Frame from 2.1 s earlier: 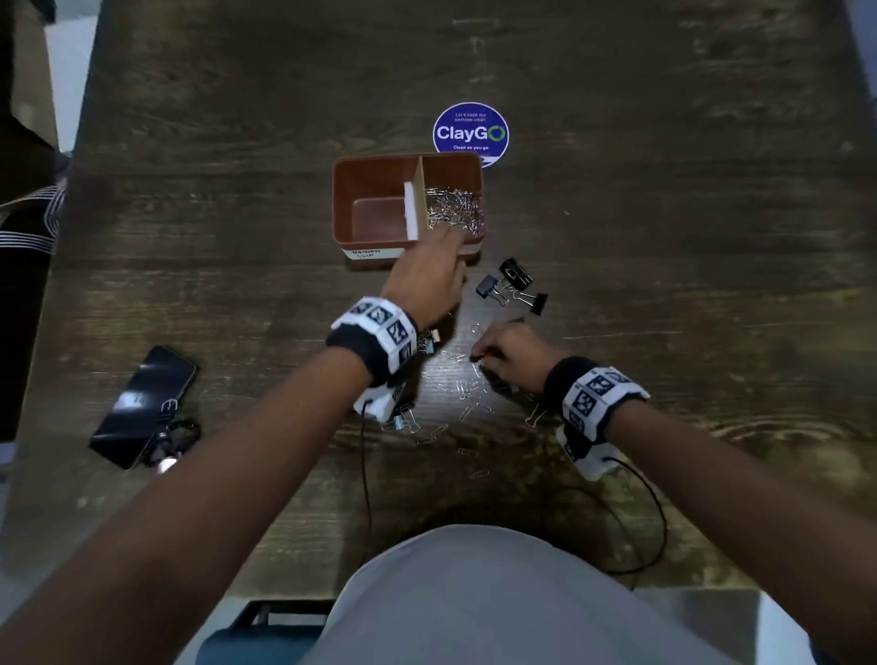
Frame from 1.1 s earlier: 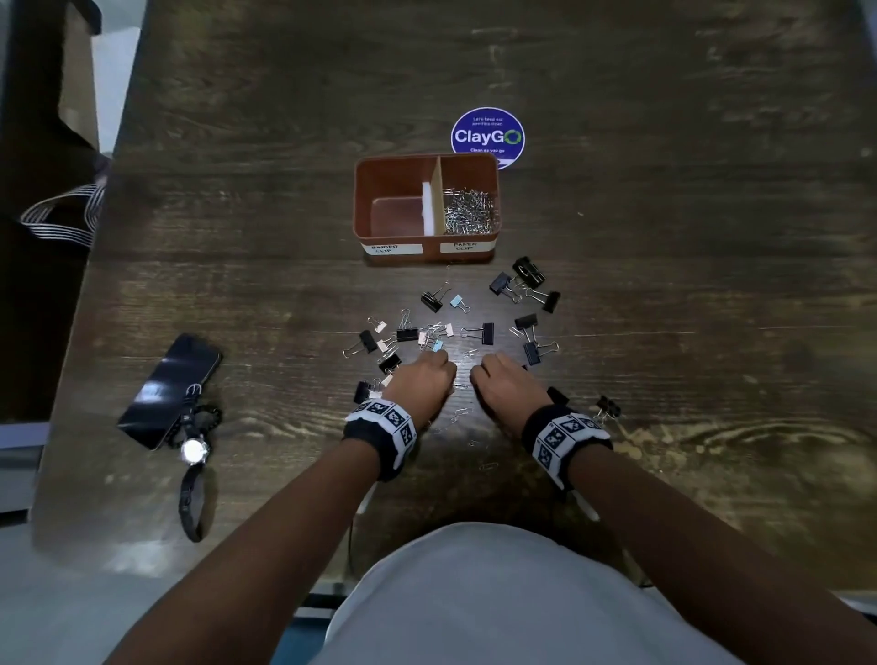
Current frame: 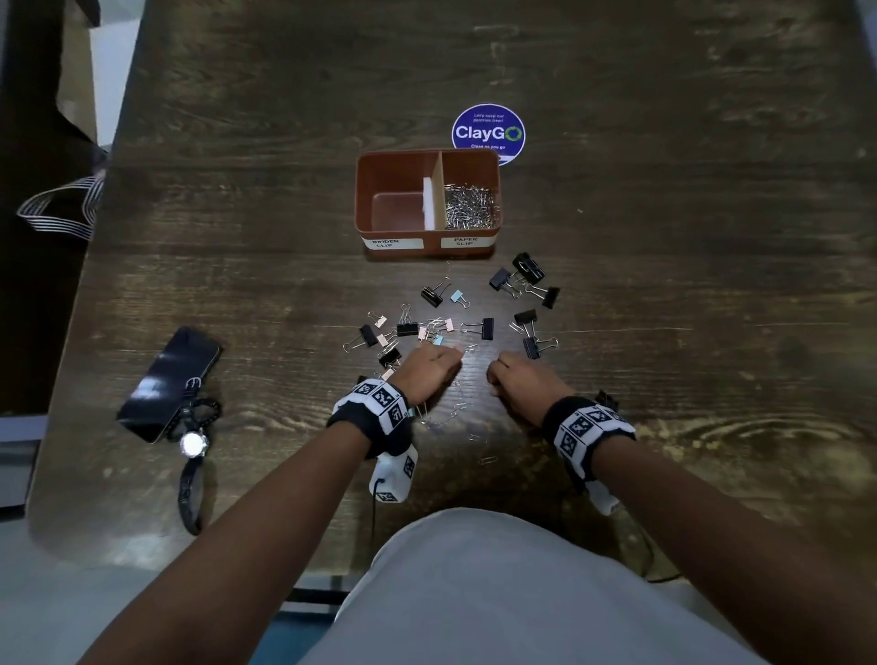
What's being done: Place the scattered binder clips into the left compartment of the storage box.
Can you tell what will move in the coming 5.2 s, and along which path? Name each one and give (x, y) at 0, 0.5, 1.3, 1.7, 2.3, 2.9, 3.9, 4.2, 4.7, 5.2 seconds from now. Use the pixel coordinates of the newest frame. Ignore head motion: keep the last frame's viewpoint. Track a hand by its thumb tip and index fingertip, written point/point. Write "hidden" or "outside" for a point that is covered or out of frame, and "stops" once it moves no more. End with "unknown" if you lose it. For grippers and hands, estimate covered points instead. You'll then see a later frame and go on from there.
medium black binder clip: (525, 318) (525, 318) (525, 318) (525, 318) (525, 315) (525, 313) (543, 304) stops
left hand: (463, 347)/(449, 378) (471, 412)/(454, 377) (456, 286)/(453, 292) (472, 173)/(464, 199) (478, 326)/(469, 335) (460, 359)/(471, 342) (461, 364)/(468, 345) (439, 324)/(452, 308) (390, 299)/(397, 311) (394, 297)/(388, 306)
right hand: (494, 387)/(494, 378) (505, 374)/(497, 371) (498, 178)/(490, 167) (554, 262)/(544, 246) (520, 329)/(511, 319) (525, 325)/(519, 317) (528, 334)/(518, 321) (517, 350)/(503, 324) (448, 311)/(444, 310) (440, 322)/(436, 313)

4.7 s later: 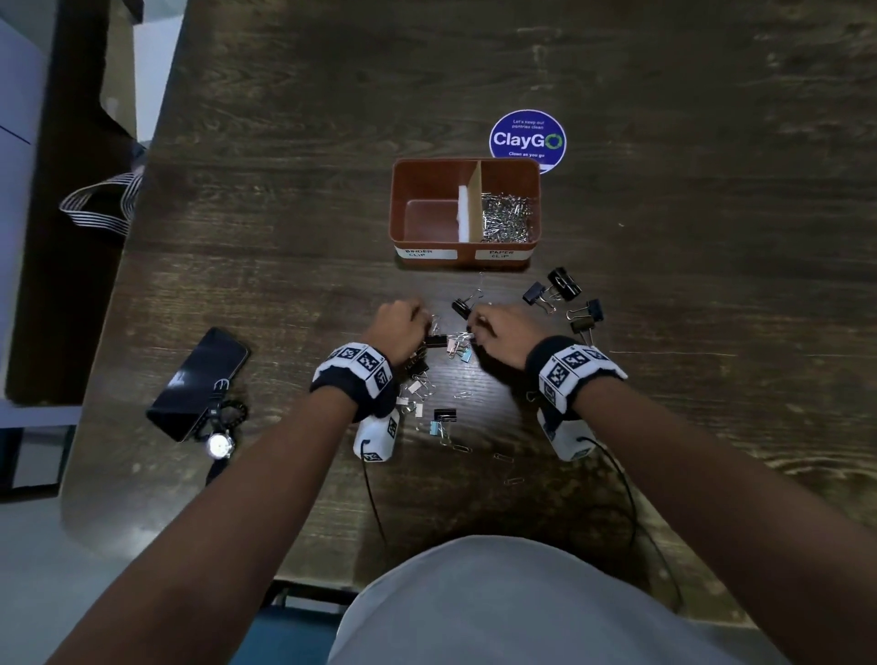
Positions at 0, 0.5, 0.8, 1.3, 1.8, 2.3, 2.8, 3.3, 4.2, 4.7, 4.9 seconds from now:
small black binder clip: (436, 341) (436, 341) (436, 340) (438, 350) (441, 361) stops
left hand: (422, 310)/(427, 322) (425, 307)/(419, 316) (425, 311)/(418, 318) (441, 333)/(440, 321) (397, 319)/(410, 307) (413, 346)/(402, 356) (417, 357)/(411, 360) (423, 327)/(420, 340) (434, 371)/(423, 385) (433, 385)/(436, 373) (418, 379)/(412, 377)
right hand: (480, 325)/(476, 323) (470, 335)/(466, 325) (475, 349)/(473, 330) (488, 313)/(474, 321) (460, 325)/(462, 334) (451, 343)/(448, 338) (458, 339)/(450, 329) (493, 325)/(483, 319) (461, 359)/(470, 351) (495, 376)/(484, 370) (513, 367)/(504, 364)

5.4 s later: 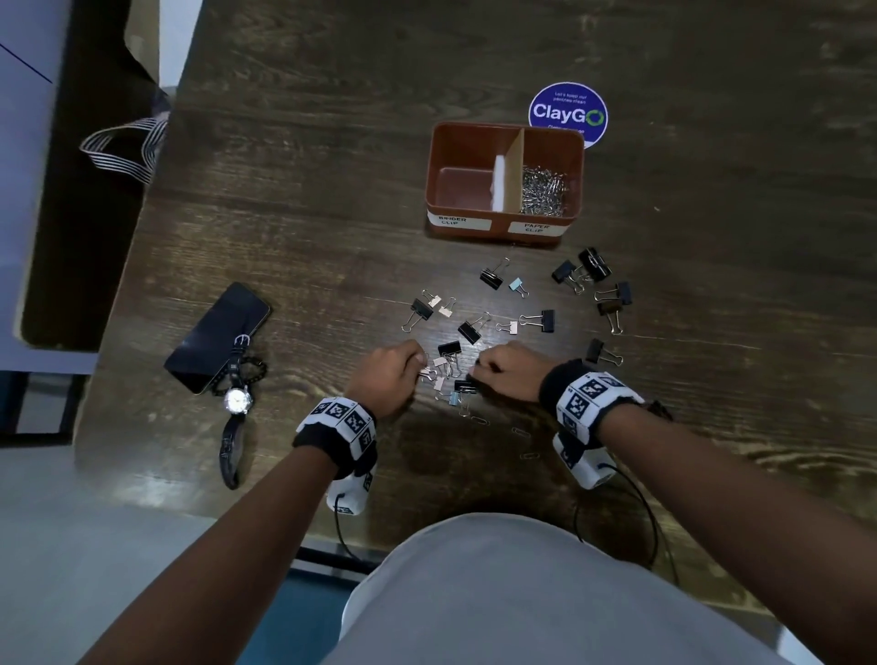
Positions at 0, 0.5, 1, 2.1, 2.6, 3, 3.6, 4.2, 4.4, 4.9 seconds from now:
small black binder clip: (469, 332) (469, 332) (469, 332) (479, 316) (482, 308) stops
left hand: (420, 353)/(421, 360) (425, 353)/(421, 349) (435, 349)/(425, 347) (467, 351)/(456, 354) (465, 300)/(461, 318) (544, 166)/(546, 172) (539, 181)/(536, 193) (472, 353)/(472, 350) (479, 345)/(463, 347) (470, 360)/(479, 338)
right hand: (471, 368)/(490, 381) (487, 367)/(488, 366) (515, 368)/(501, 356) (498, 341)/(488, 335) (501, 346)/(494, 327) (571, 199)/(571, 206) (568, 202)/(556, 196) (500, 356)/(511, 342) (514, 355)/(503, 347) (582, 347)/(564, 328)

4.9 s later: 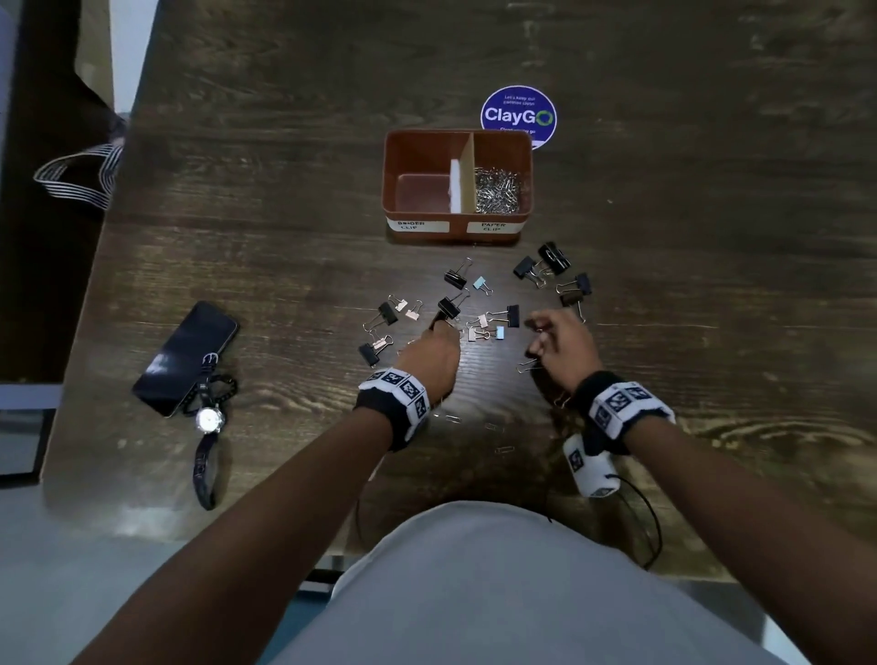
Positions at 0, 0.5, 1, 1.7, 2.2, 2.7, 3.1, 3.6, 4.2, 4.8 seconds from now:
left hand: (439, 360)/(448, 339) (454, 368)/(467, 357) (494, 386)/(497, 379) (442, 393)/(463, 388) (444, 428)/(448, 412) (397, 442)/(412, 417) (370, 376)/(365, 411) (388, 304)/(388, 324) (344, 346)/(333, 347) (341, 361)/(317, 356)
right hand: (547, 339)/(528, 322) (511, 403)/(511, 397) (494, 432)/(496, 426) (518, 431)/(523, 441) (510, 451)/(512, 453) (497, 393)/(478, 392) (443, 373)/(438, 389) (502, 315)/(498, 324) (435, 351)/(431, 356) (446, 360)/(443, 364)

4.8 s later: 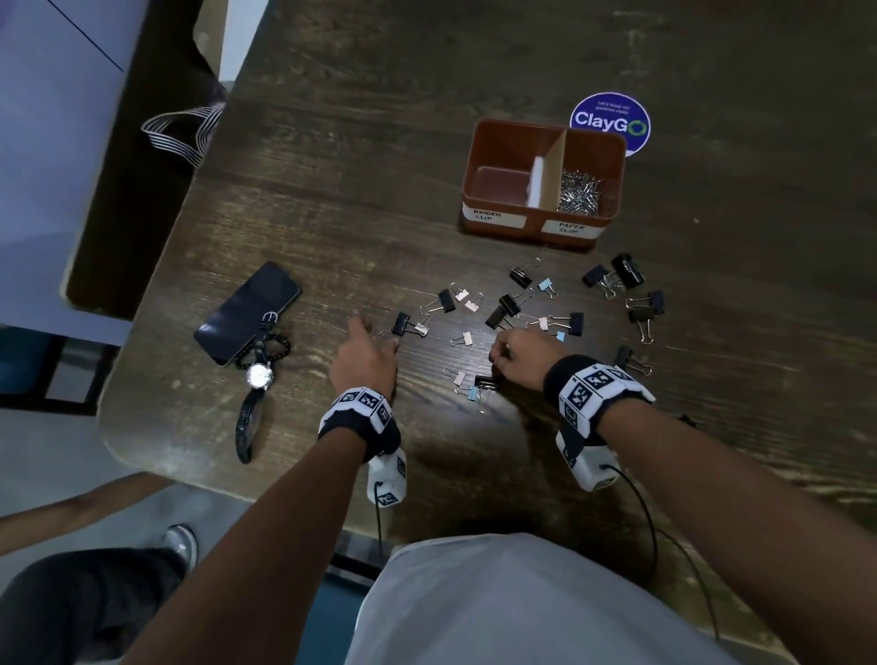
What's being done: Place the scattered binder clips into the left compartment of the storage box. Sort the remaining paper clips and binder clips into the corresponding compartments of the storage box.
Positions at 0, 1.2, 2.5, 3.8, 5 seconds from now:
brown two-compartment storage box: (543, 184) (543, 184) (538, 168) (541, 161) (541, 161)
large black binder clip: (628, 270) hidden hidden (631, 288) (618, 255)
left hand: (394, 340)/(371, 331) (563, 166)/(567, 172) (548, 251)/(540, 248) (626, 288)/(615, 308) (566, 239)/(574, 248)
right hand: (500, 356)/(496, 359) (598, 188)/(596, 170) (572, 254)/(557, 232) (651, 303)/(658, 322) (653, 251)/(653, 261)

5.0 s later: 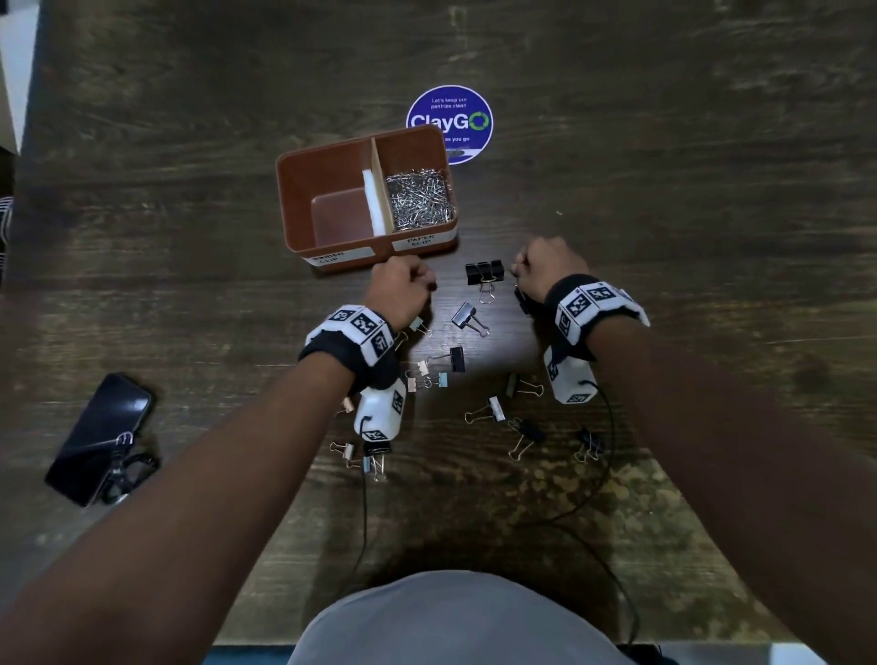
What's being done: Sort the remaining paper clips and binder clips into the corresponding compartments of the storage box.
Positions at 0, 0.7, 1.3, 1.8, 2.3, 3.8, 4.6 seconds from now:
small light blue binder clip: (417, 324) (417, 324) (417, 324) (417, 324) (397, 338) (416, 326) (416, 326)
left hand: (420, 276)/(433, 282) (383, 174)/(394, 179) (343, 361)/(351, 356) (375, 387)/(391, 372) (365, 360)/(363, 339) (371, 355)/(381, 352) (364, 314)/(371, 285)
right hand: (519, 260)/(523, 269) (423, 158)/(420, 155) (525, 354)/(510, 347) (472, 400)/(460, 397) (399, 360)/(397, 347) (418, 379)/(404, 359) (528, 261)/(516, 254)

